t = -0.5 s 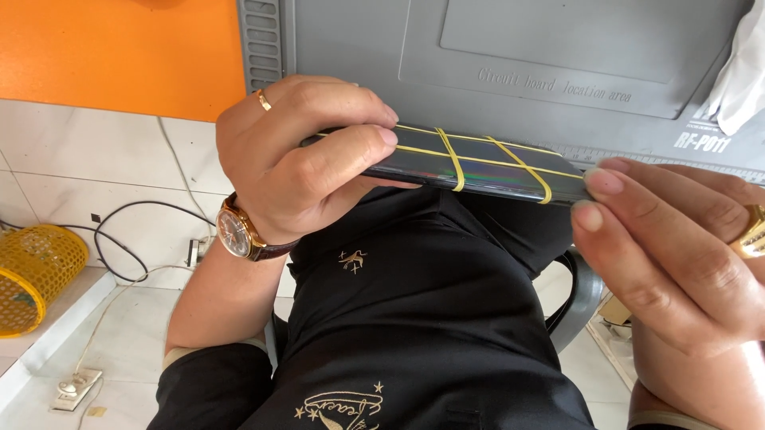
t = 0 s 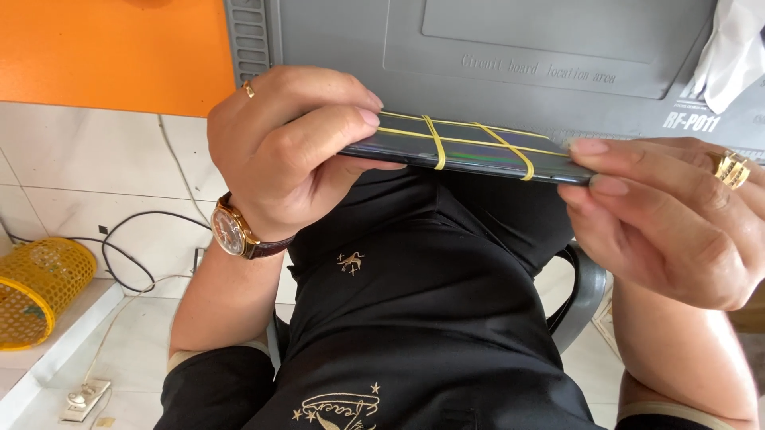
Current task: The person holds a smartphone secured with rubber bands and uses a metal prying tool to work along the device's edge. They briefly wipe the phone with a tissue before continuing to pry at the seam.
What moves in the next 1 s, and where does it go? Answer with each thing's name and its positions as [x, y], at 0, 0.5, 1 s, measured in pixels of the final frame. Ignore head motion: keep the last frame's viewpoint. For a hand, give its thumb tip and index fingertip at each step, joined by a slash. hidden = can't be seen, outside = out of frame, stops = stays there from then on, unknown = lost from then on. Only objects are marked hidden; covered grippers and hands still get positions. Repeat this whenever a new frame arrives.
dark smartphone wrapped in yellow rubber bands: [464, 148] [462, 145] [455, 98]
left hand: [387, 154]/[364, 118] [392, 156]/[360, 121] [399, 83]/[365, 59]
right hand: [572, 187]/[608, 189] [606, 166]/[576, 177] [644, 105]/[624, 94]

